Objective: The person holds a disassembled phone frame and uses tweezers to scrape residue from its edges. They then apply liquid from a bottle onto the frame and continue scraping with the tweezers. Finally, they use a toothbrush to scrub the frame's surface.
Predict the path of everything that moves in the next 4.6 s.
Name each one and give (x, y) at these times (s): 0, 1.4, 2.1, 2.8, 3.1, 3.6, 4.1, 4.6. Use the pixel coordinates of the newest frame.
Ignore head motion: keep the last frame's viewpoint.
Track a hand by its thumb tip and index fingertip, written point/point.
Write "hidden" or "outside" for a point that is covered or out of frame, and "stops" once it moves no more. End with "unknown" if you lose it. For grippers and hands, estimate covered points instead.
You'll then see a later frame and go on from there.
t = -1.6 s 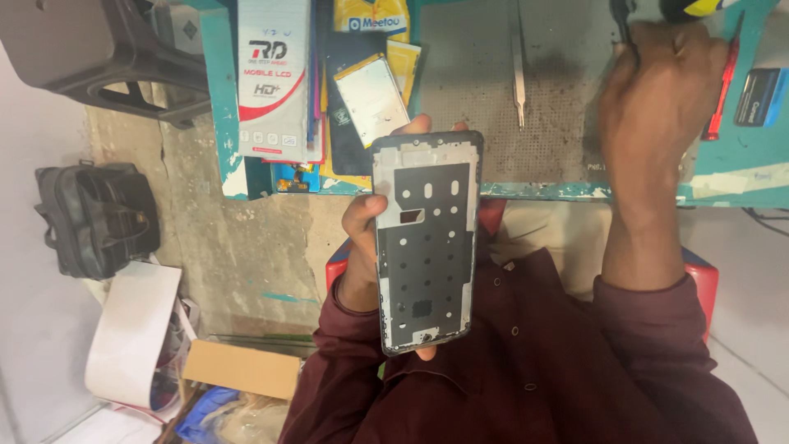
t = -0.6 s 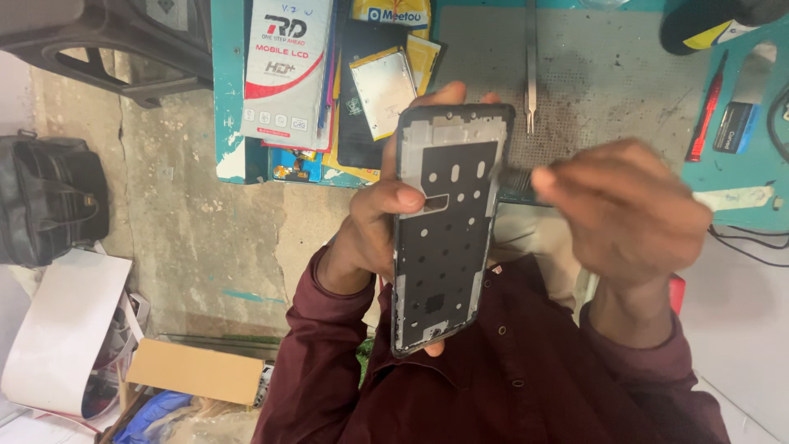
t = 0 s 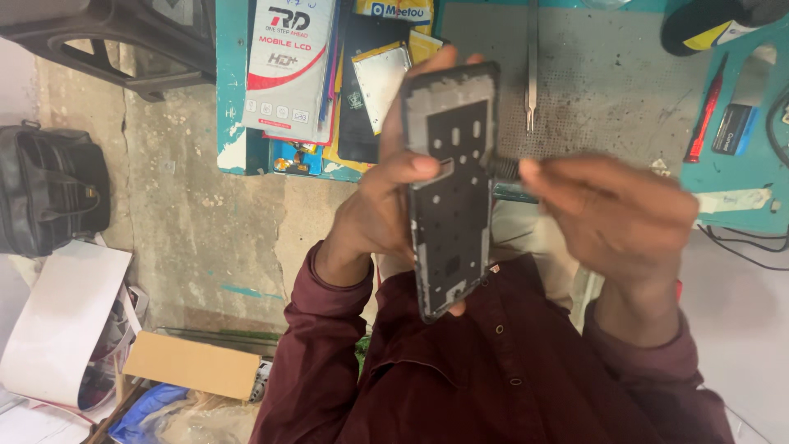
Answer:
disassembled phone frame: (450, 191) (454, 198) (456, 184) (422, 181) (436, 192) (446, 187) (424, 183) (464, 213)
green and black toothbrush: (524, 175) (555, 221) (536, 252) (518, 296) (516, 268) (527, 281) (571, 314) (524, 202)
left hand: (464, 305)/(438, 169) (476, 296)/(443, 162) (491, 284)/(440, 154) (493, 254)/(406, 158) (471, 283)/(416, 171) (490, 283)/(431, 160) (454, 290)/(399, 152) (481, 314)/(455, 184)
right hand: (536, 178)/(529, 173) (555, 186)/(532, 156) (533, 239)/(542, 203) (498, 255)/(505, 244) (492, 219)/(498, 212) (508, 232)/(513, 220) (528, 258)/(534, 269) (501, 136)/(511, 122)

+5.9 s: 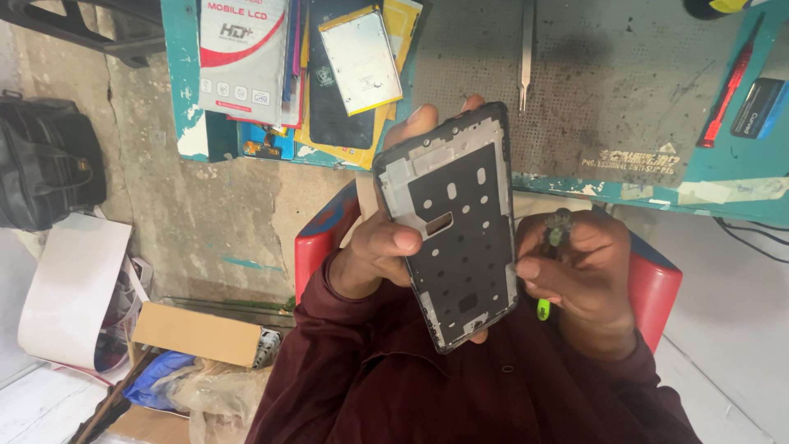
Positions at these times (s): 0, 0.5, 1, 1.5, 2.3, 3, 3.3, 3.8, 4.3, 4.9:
disassembled phone frame: (452, 228) (453, 223) (462, 221) (463, 236) (449, 252) (459, 224) (451, 221) (445, 228) (468, 210) (493, 207)
green and black toothbrush: (551, 261) (555, 269) (553, 266) (548, 266) (599, 214) (624, 249) (615, 264) (602, 274) (587, 253) (533, 218)
left hand: (409, 239)/(424, 120) (472, 294)/(408, 223) (400, 195)/(455, 94) (455, 324)/(440, 129) (348, 251)/(504, 170) (396, 311)/(477, 162) (398, 311)/(496, 170) (403, 316)/(507, 214) (426, 312)/(495, 203) (455, 322)/(498, 191)
right hand: (523, 261)/(524, 256) (528, 266)/(526, 258) (534, 258)/(532, 251) (521, 265)/(521, 256) (571, 218)/(566, 193) (593, 244)/(587, 236) (579, 255)/(568, 252) (570, 272)/(567, 246) (604, 262)/(596, 191) (528, 215)/(540, 198)

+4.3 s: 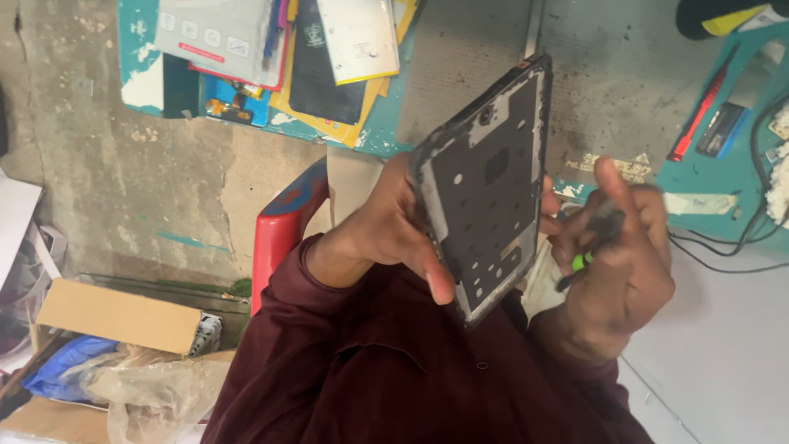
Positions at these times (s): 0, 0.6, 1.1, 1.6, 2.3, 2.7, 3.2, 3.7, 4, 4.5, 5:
disassembled phone frame: (485, 191) (517, 188) (502, 197) (499, 201) (516, 209) (527, 219) (540, 234) (524, 221) (522, 216) (536, 238) (528, 233)
green and black toothbrush: (592, 244) (550, 204) (563, 215) (601, 247) (571, 277) (594, 272) (586, 273) (602, 272) (596, 279) (574, 281) (591, 250)
left hand: (433, 296)/(510, 187) (467, 307)/(520, 174) (447, 301)/(512, 191) (443, 307)/(520, 199) (452, 327)/(522, 212) (463, 334)/(530, 209) (463, 335)/(519, 203) (456, 328)/(522, 214) (461, 327)/(523, 209) (467, 339)/(520, 205) (462, 334)/(521, 210)
right hand: (611, 254)/(603, 184) (541, 202)/(564, 184) (559, 202)/(585, 197) (554, 215)/(605, 194) (557, 215)/(554, 215) (553, 203)/(578, 200) (546, 204)/(576, 204) (552, 202)/(572, 199) (559, 208)/(575, 198) (533, 211)/(576, 211) (541, 200)/(563, 200)

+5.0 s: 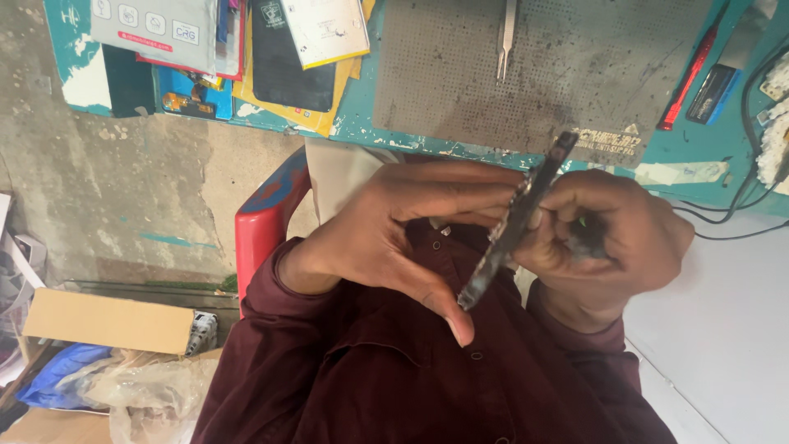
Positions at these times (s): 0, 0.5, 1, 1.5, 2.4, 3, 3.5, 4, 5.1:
disassembled phone frame: (518, 222) (493, 213) (457, 202) (470, 207) (479, 239) (484, 239) (485, 237) (495, 208) (458, 208)
green and black toothbrush: (586, 237) (607, 219) (610, 206) (616, 186) (601, 232) (600, 228) (603, 225) (577, 210) (575, 10)
left hand: (452, 332)/(509, 197) (433, 327)/(508, 206) (407, 321)/(481, 207) (408, 303)/(486, 213) (385, 299)/(505, 227) (394, 310)/(502, 240) (402, 311)/(508, 236) (436, 241)/(501, 193) (455, 328)/(440, 147)
right hand: (531, 185)/(555, 183) (572, 182)/(580, 176) (599, 166)/(599, 162) (579, 145)/(601, 136) (546, 228)/(542, 215) (545, 225)/(541, 214) (545, 223)/(541, 216) (545, 188)/(535, 184) outside

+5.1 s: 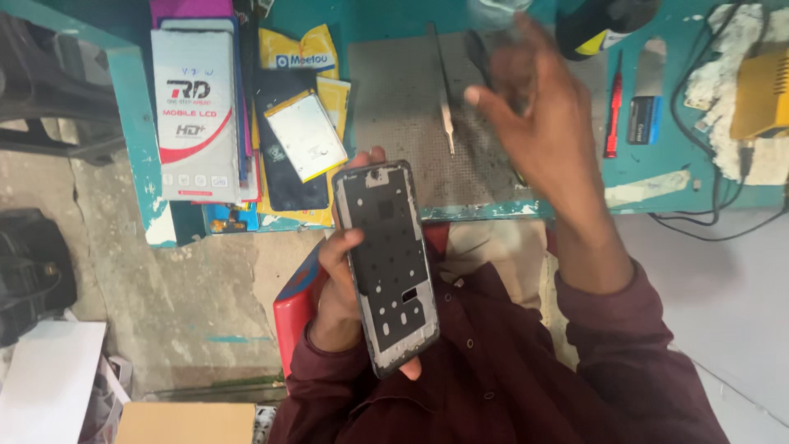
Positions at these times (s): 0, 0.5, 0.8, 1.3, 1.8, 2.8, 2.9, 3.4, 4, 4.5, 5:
disassembled phone frame: (387, 265) (396, 297) (407, 329) (393, 382) (391, 389) (394, 398) (395, 400) (392, 393) (390, 382) (388, 375) (387, 368)
black bottle: (604, 22) (583, 23) (612, 75) (592, 154) (622, 157) (623, 177) (624, 185) (615, 194) (599, 219) (587, 229) (582, 239)
left hand: (417, 358)/(353, 230) (424, 393)/(360, 279) (414, 430)/(381, 332) outside/(356, 419) outside/(360, 421) outside/(365, 434) outside/(367, 434) outside/(365, 430) outside/(362, 421) outside/(360, 412) outside/(358, 403)
right hand: (473, 101)/(521, 19) (539, 55)/outside (547, 99)/(649, 54) (519, 214)/(537, 217) (554, 209)/(543, 232) (515, 226)/(538, 260) (505, 236)/(537, 263) (532, 230)/(532, 275) (473, 282)/(523, 280) (504, 280)/(521, 291) (505, 265)/(519, 298)

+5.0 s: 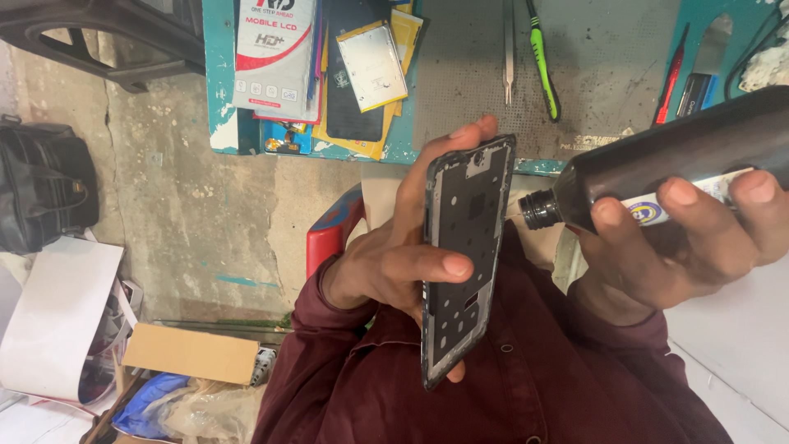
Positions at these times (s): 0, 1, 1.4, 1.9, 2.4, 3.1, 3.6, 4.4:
disassembled phone frame: (466, 257) (470, 128) (471, 111) (473, 117) (466, 122) (475, 118) (468, 121) (475, 118)
black bottle: (676, 163) (651, 15) (660, 10) (660, 10) (660, 10) (660, 10) hidden hidden
metal tweezers: (509, 49) (509, 49) (535, 15) (575, 22) (550, 21) (540, 27) (533, 32) (533, 40)
left hand: (452, 382)/(457, 265) (493, 222)/(477, 95) (494, 169)/(481, 75) (480, 135)/(477, 93) (483, 159)/(472, 99) (490, 190)/(484, 94) (482, 162)/(484, 94) (490, 195)/(486, 93)
right hand: (577, 191)/(600, 215) (611, 44)/outside (518, 50)/(542, 32) (526, 48)/(553, 31) (510, 45)/(522, 30) (508, 47)/(524, 27) (508, 44)/(525, 34) (505, 52)/(518, 43)

